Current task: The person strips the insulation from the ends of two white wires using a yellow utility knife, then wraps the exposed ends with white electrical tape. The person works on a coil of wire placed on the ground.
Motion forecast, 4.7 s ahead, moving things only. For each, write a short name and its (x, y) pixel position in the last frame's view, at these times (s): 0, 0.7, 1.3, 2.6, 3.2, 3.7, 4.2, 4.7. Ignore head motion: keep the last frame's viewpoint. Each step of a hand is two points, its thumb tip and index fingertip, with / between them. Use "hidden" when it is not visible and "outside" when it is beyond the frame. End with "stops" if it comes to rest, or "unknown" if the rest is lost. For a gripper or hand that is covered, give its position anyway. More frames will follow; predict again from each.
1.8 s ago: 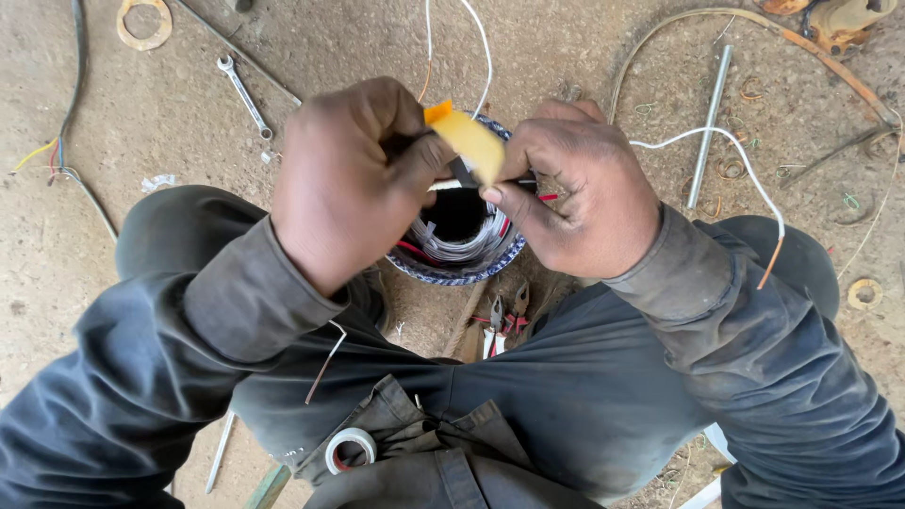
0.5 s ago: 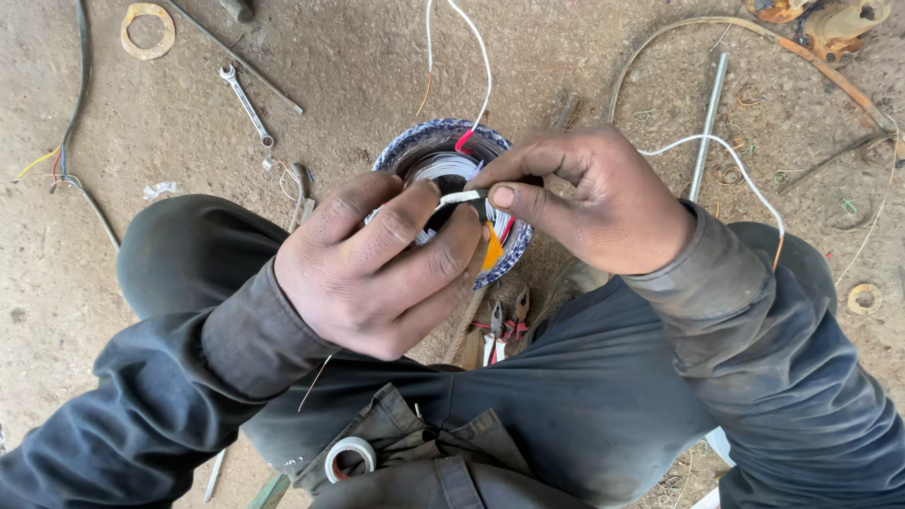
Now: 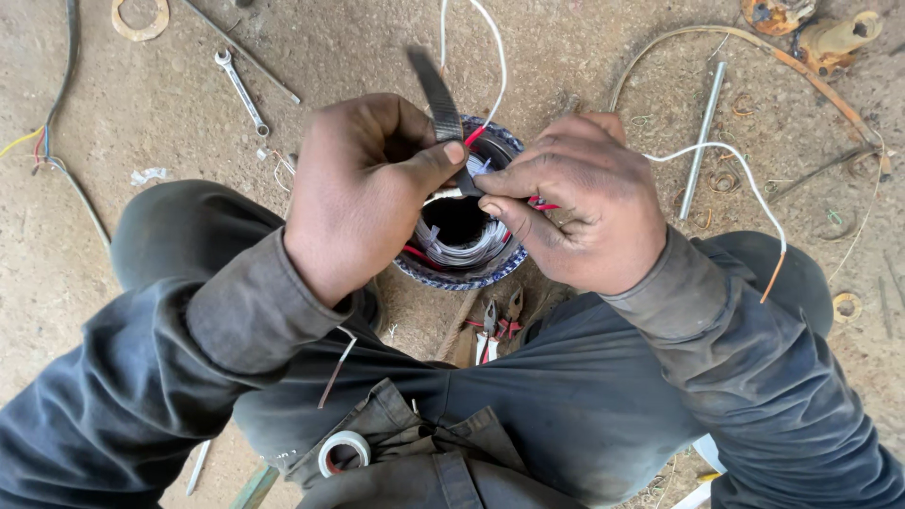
black tape strip with yellow backing: (443, 113) (476, 189) (440, 213) (469, 286) (467, 125) (478, 192) (504, 178) (508, 193)
spliced white wires: (452, 194) (453, 206) (466, 206) (471, 203) (451, 201) (457, 183) (474, 158) (478, 171)
left hand: (454, 157)/(434, 170) (447, 224)/(489, 171) (454, 177)/(415, 190) (457, 265)/(480, 242) (454, 100)/(464, 116) (414, 238)/(423, 201) (464, 252)/(474, 164) (460, 222)/(475, 175)
right hand: (486, 211)/(490, 182) (501, 214)/(477, 198) (493, 211)/(494, 198) (499, 199)/(483, 186) (489, 200)/(481, 179) (501, 181)/(497, 160) (525, 167)/(513, 146) (528, 178)/(505, 161)

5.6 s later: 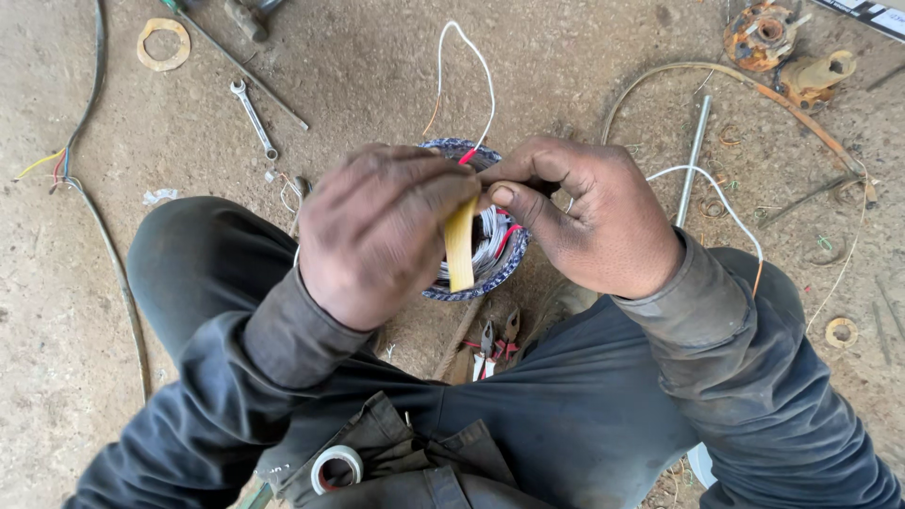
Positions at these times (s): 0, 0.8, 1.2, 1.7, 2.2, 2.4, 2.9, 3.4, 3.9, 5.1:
black tape strip with yellow backing: (460, 243) (478, 188) (464, 229) (475, 218) (479, 248) (470, 237) (464, 291) (361, 197) (402, 170) (456, 212)
spliced white wires: hidden (466, 192) (470, 212) (470, 197) (468, 216) (468, 219) (447, 228) (426, 217) (447, 213) (460, 204)
left hand: (470, 210)/(462, 182) (473, 157)/(473, 116) (440, 154)/(440, 132) (452, 248)/(444, 201) (444, 261)/(443, 210) (460, 272)/(470, 224) (439, 271)/(441, 229) (405, 205)/(412, 208) (440, 200)/(448, 206) (413, 243)/(424, 192)
right hand: (496, 197)/(489, 187) (501, 184)/(489, 168) (495, 217)/(488, 208) (490, 207)/(480, 203) (489, 227)/(472, 228) (493, 219)/(476, 229) (488, 221)/(422, 200) (454, 214)/(412, 192) (475, 207)/(428, 176) (485, 204)/(456, 197)

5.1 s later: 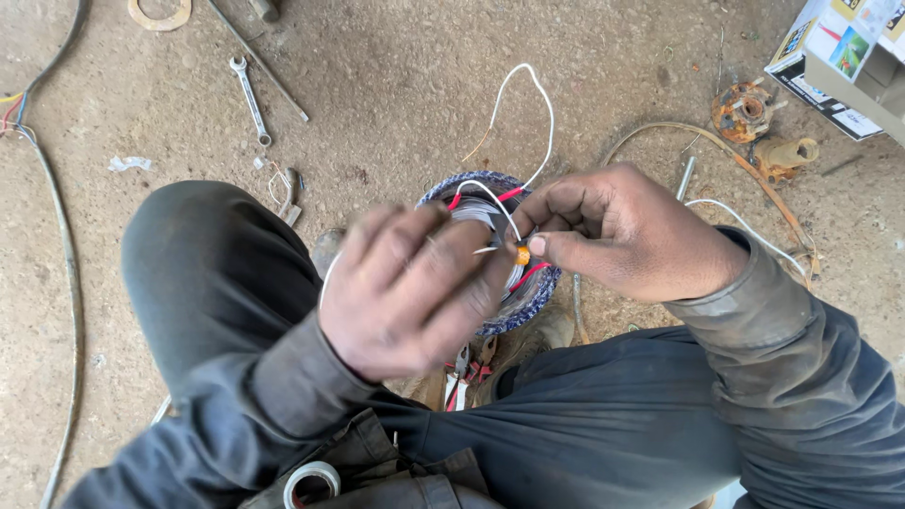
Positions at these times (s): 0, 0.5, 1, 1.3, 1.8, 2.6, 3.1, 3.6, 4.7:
black tape strip with yellow backing: (522, 256) (523, 289) (502, 306) (508, 249) (493, 194) (501, 187) (497, 211) (513, 199) (500, 265)
spliced white wires: (515, 245) (504, 243) (502, 230) (500, 228) (496, 226) (499, 214) (501, 234) stops
left hand: (484, 281)/(515, 241) (465, 303)/(498, 281) (465, 287)/(511, 248) (462, 232)/(489, 207) (498, 197)/(482, 203) (449, 256)/(487, 200) (480, 256)/(490, 221) (483, 245)/(477, 240) (473, 250)/(475, 237)
right hand: (542, 249)/(510, 236) (527, 249)/(505, 228) (514, 263)/(510, 256) (511, 250)/(506, 239) (503, 231)/(523, 206) (514, 218)/(508, 200) (520, 234)/(514, 215) (522, 238)/(516, 220) (525, 253)/(513, 232)

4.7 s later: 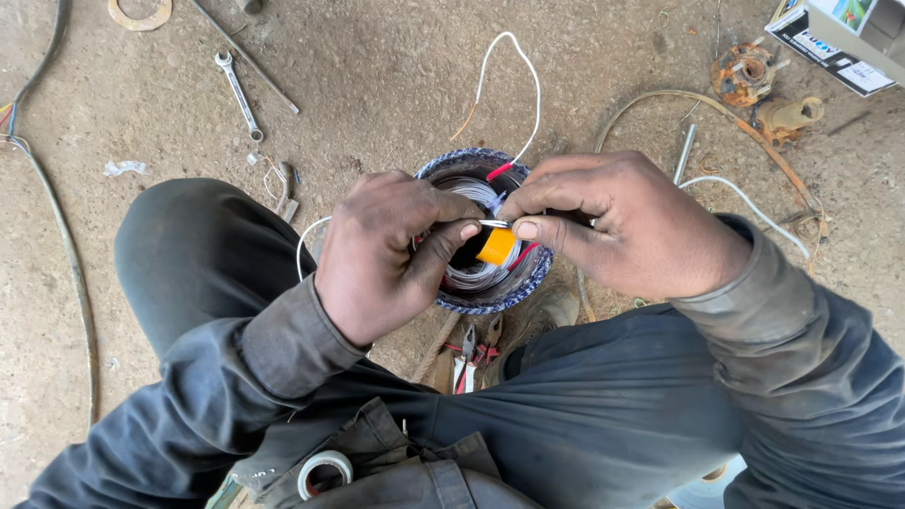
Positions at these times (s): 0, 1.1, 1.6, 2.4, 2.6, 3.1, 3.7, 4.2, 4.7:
black tape strip with yellow backing: (496, 247) (467, 226) (473, 164) (507, 266) (504, 280) (469, 164) (494, 253) (484, 298) (474, 167)
spliced white wires: (493, 223) (495, 220) (477, 214) (507, 225) (500, 227) (473, 218) (481, 242) (486, 237) (481, 218)
left hand: (468, 234)/(469, 221) (464, 212)/(468, 192) (485, 183)/(472, 208) (466, 273)/(504, 228) (466, 272)/(489, 240) (476, 200)/(464, 215) (455, 248)/(500, 182) (476, 299)/(486, 254) (485, 198)/(455, 215)
right hand: (521, 234)/(507, 214) (504, 223)/(500, 207) (509, 225)/(489, 202) (525, 228)/(497, 222) (515, 231)/(493, 222) (514, 236)/(500, 202) (514, 248)/(491, 240) (515, 234)/(499, 235) (520, 218)/(519, 195)

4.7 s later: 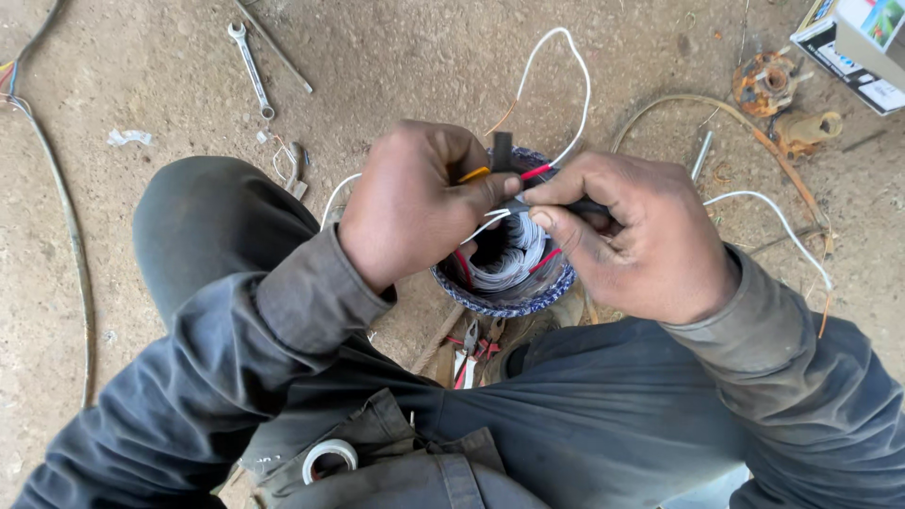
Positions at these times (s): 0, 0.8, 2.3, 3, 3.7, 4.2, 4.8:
black tape strip with yellow backing: (492, 163) (531, 244) (536, 245) (504, 150) (529, 248) (523, 254) (673, 506)
spliced white wires: (498, 215) (539, 216) (532, 207) (483, 214) (493, 232) (468, 234) (494, 234)
left hand: (500, 194)/(468, 210) (491, 253)/(530, 196) (505, 248)/(528, 202) (510, 189)/(509, 197) (528, 278)/(534, 238) (549, 249)/(568, 262) outside/(662, 504)
right hand: (538, 218)/(538, 194) (548, 223)/(517, 218) (554, 213)/(527, 211) (527, 225)/(519, 181) (535, 228)/(531, 243) (508, 222)/(549, 242) (515, 189)/(526, 233)

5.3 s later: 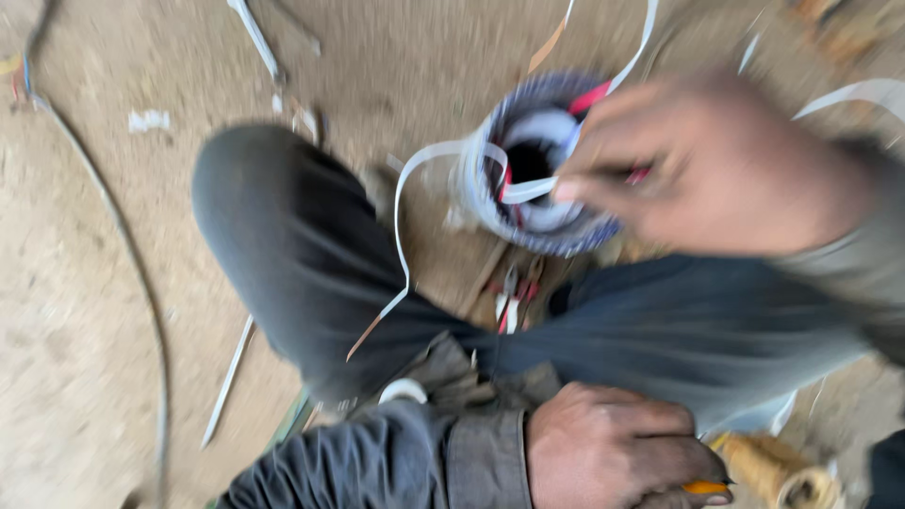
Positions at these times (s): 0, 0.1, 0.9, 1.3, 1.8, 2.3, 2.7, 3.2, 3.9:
black tape strip with yellow backing: (704, 488) outside (345, 414) (260, 385) (302, 308) hidden hidden hidden hidden
roll of white electrical tape: (403, 394) (403, 394) (403, 394) (403, 394) (391, 411) (443, 352) (524, 276) (613, 268) (609, 271)
left hand: (671, 503)/(682, 481) outside (330, 418)/(339, 385) (273, 382)/(268, 367) (312, 331)/(287, 300) (244, 312)/(236, 296) (480, 349)/(477, 305) (566, 282)/(567, 274) (588, 287)/(624, 244)
right hand: (577, 200)/(580, 182) (575, 183)/(576, 171) (508, 236)/(511, 225) (532, 259)/(537, 245) (421, 408)/(416, 377) (449, 349)/(429, 327) (527, 273)/(510, 245) (581, 273)/(602, 234) (585, 283)/(564, 266)

